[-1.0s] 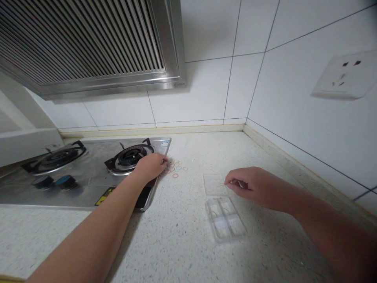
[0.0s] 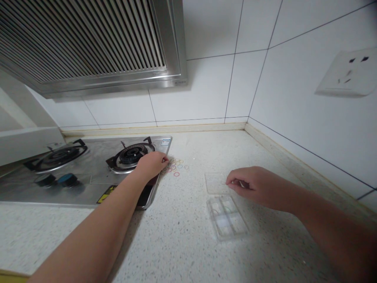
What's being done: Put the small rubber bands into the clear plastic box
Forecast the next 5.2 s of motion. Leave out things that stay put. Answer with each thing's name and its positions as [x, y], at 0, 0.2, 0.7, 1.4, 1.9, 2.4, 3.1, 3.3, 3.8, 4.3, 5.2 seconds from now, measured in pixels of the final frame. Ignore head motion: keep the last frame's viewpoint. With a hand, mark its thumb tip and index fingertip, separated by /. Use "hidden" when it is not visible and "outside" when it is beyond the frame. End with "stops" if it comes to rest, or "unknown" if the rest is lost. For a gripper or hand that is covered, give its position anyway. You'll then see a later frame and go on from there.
light green rubber band: hidden hidden hidden [186, 165] [218, 188] [221, 183] [219, 184] [219, 185] [216, 184] [218, 186] [219, 186]
left hand: [168, 161]/[166, 163] [167, 162]/[166, 164] [168, 160]/[166, 161] [184, 165]/[184, 167] [218, 185]/[217, 191] [218, 188]/[217, 191] [218, 188]/[215, 192] [218, 187]/[215, 192] [214, 186]/[211, 191] [216, 187]/[212, 194] [216, 190]/[214, 196]
right hand: [233, 186]/[232, 190] [234, 186]/[232, 190] [235, 186]/[232, 189] [234, 185]/[231, 189] [221, 194]/[221, 195] [222, 187]/[224, 192] [222, 191]/[225, 196] [222, 191]/[225, 196] [223, 188]/[226, 194] [224, 187]/[226, 193] [224, 186]/[226, 191]

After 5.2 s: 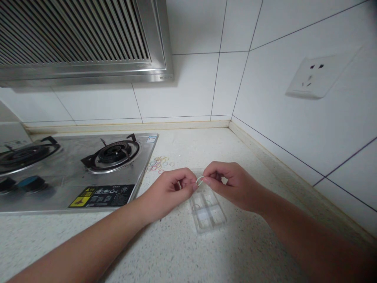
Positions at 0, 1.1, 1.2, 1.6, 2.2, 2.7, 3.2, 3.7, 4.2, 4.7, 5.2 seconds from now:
light green rubber band: [200, 181] [199, 186] [200, 186] [200, 188] [198, 184] [205, 190] [208, 199] stops
left hand: [197, 185]/[195, 190] [197, 182]/[191, 197] [198, 183]/[190, 200] [199, 185]/[195, 196] [198, 183]/[194, 188] [194, 177]/[196, 188] [191, 183]/[193, 194] [187, 179]/[186, 189] [156, 152]/[156, 156] [149, 163]/[149, 163] [149, 165]/[149, 167]
right hand: [204, 180]/[206, 185] [206, 187]/[202, 186] [206, 186]/[203, 185] [205, 185]/[202, 184] [203, 182]/[204, 186] [208, 186]/[209, 189] [214, 197]/[220, 203] [211, 190]/[216, 196] stops

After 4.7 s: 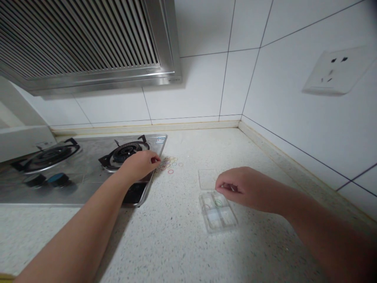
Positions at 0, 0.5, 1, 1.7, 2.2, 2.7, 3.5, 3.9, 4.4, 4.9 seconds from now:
light green rubber band: hidden hidden hidden [172, 164] [197, 178] [207, 186] [207, 183] [206, 182] [206, 183] [207, 185]
left hand: [159, 163]/[159, 163] [159, 166]/[158, 167] [160, 166]/[158, 167] [172, 163]/[170, 166] [197, 181]/[194, 182] [203, 190]/[206, 191] [203, 190]/[203, 192] [201, 188]/[203, 192] [201, 188]/[201, 192] [202, 190]/[203, 195]
right hand: [222, 189]/[225, 195] [222, 190]/[224, 196] [222, 191]/[225, 196] [222, 191]/[225, 196] [219, 186]/[216, 188] [210, 184]/[213, 190] [211, 181]/[213, 186] [210, 183]/[213, 188] stops

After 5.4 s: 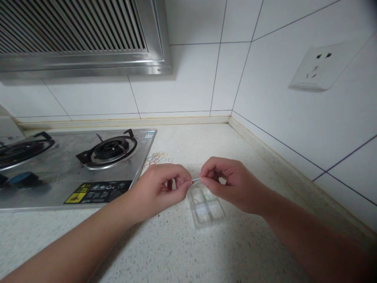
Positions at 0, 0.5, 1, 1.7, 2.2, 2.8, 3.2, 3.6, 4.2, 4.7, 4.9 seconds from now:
light green rubber band: [196, 180] [196, 180] [194, 179] [196, 181] [194, 182] [195, 181] [196, 177] [198, 184] [206, 195] stops
left hand: [188, 184]/[189, 189] [186, 184]/[186, 190] [182, 182]/[182, 186] [190, 185]/[191, 189] [193, 176]/[191, 194] [194, 181]/[194, 187] [193, 181]/[193, 188] [194, 183]/[193, 192] [181, 175]/[180, 181] [170, 164]/[169, 168] [157, 154]/[156, 157]
right hand: [201, 180]/[203, 183] [203, 181]/[205, 185] [206, 184]/[208, 186] [201, 183]/[203, 184] [202, 187]/[200, 187] [203, 186]/[200, 183] [201, 178]/[201, 181] [204, 184]/[204, 186] [215, 194]/[217, 198] [211, 190]/[213, 193] [211, 188]/[212, 192]

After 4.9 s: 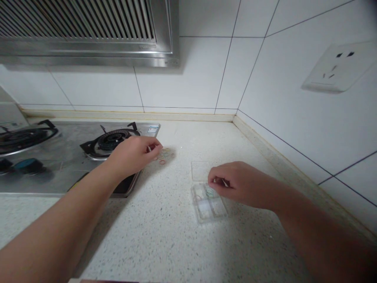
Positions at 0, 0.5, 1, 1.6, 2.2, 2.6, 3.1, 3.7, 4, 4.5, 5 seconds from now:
pale yellow rubber band: hidden hidden hidden hidden [179, 159] [198, 172] [202, 170] [205, 166] [204, 172] [200, 180] [204, 176]
left hand: [161, 148]/[160, 152] [157, 147]/[156, 151] [151, 151]/[151, 152] [151, 158]/[150, 159] [178, 158]/[177, 159] [198, 169]/[196, 170] [198, 172]/[196, 174] [197, 164]/[197, 182] [202, 168]/[204, 191] [202, 173]/[201, 188] [202, 175]/[200, 187]
right hand: [215, 185]/[216, 189] [216, 182]/[217, 186] [216, 178]/[213, 180] [216, 180]/[214, 182] [215, 178]/[210, 179] [200, 178]/[202, 181] [204, 172]/[205, 176] [210, 171]/[212, 173] [209, 177]/[209, 176] [211, 175]/[208, 175] [207, 178]/[208, 180]

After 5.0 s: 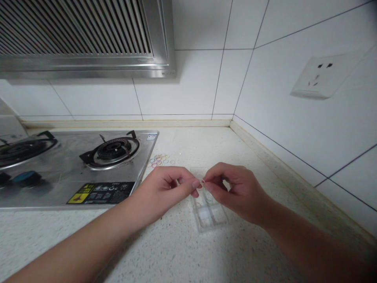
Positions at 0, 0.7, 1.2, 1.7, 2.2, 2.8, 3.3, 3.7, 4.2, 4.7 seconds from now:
pale yellow rubber band: [201, 183] [200, 182] [199, 185] [198, 201] stops
left hand: [199, 182]/[198, 194] [196, 182]/[197, 192] [194, 187]/[189, 198] [184, 182]/[179, 189] [183, 180]/[178, 188] [187, 200]/[191, 203] [155, 151]/[154, 153] [150, 158]/[149, 159] [151, 158]/[150, 160] [156, 155]/[155, 157]
right hand: [204, 185]/[205, 187] [206, 185]/[207, 187] [205, 183]/[206, 187] [204, 202]/[205, 203] [204, 202]/[202, 203] [207, 198]/[205, 199] [207, 197]/[204, 196] [207, 197]/[205, 196] stops

